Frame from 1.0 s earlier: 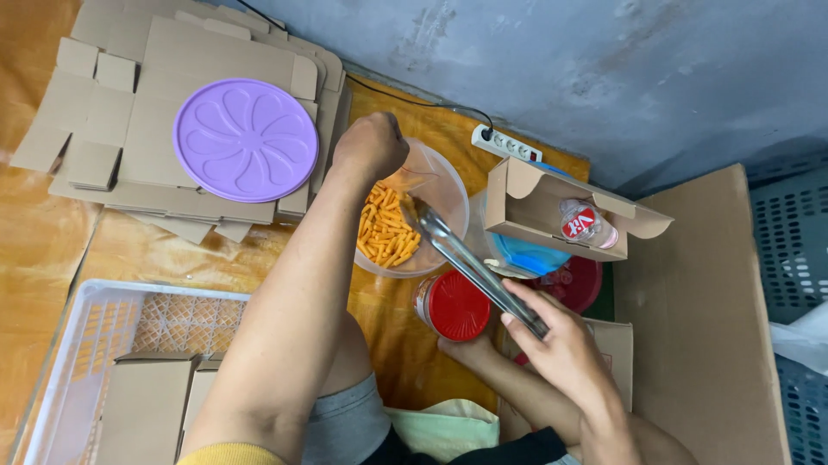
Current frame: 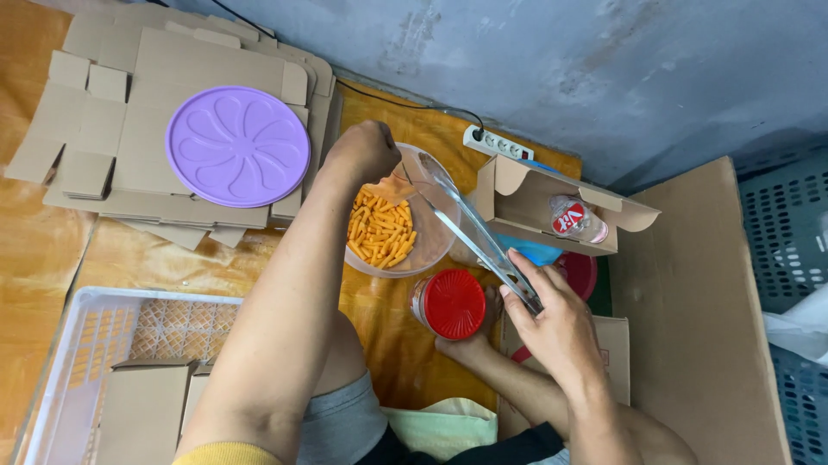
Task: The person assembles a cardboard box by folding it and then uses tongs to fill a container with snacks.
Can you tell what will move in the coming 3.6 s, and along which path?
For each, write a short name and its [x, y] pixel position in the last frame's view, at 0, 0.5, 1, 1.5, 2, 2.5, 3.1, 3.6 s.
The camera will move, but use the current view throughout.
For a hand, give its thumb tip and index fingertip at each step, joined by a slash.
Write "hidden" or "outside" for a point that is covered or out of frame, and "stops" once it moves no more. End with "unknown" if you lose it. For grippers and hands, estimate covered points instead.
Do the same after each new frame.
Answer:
metal tongs: [479, 239] [489, 265] [388, 231] [387, 228] [386, 227] [439, 266] [487, 239] [601, 293]
small clear plastic snack bag: [393, 185] [394, 164] [397, 175] [402, 175] [403, 176] [402, 176] [399, 185] [417, 160]
left hand: [385, 150]/[388, 158] [377, 132]/[380, 137] [385, 137]/[383, 144] [392, 143]/[388, 148] [393, 143]/[388, 150] [392, 143]/[389, 150] [390, 151]/[391, 158] [399, 136]/[395, 146]
right hand: [504, 296]/[508, 255] [518, 317]/[523, 274] [411, 254]/[414, 241] [400, 247]/[405, 240] [403, 248]/[403, 239] [475, 311]/[468, 281] [533, 295]/[534, 252] [614, 371]/[631, 320]

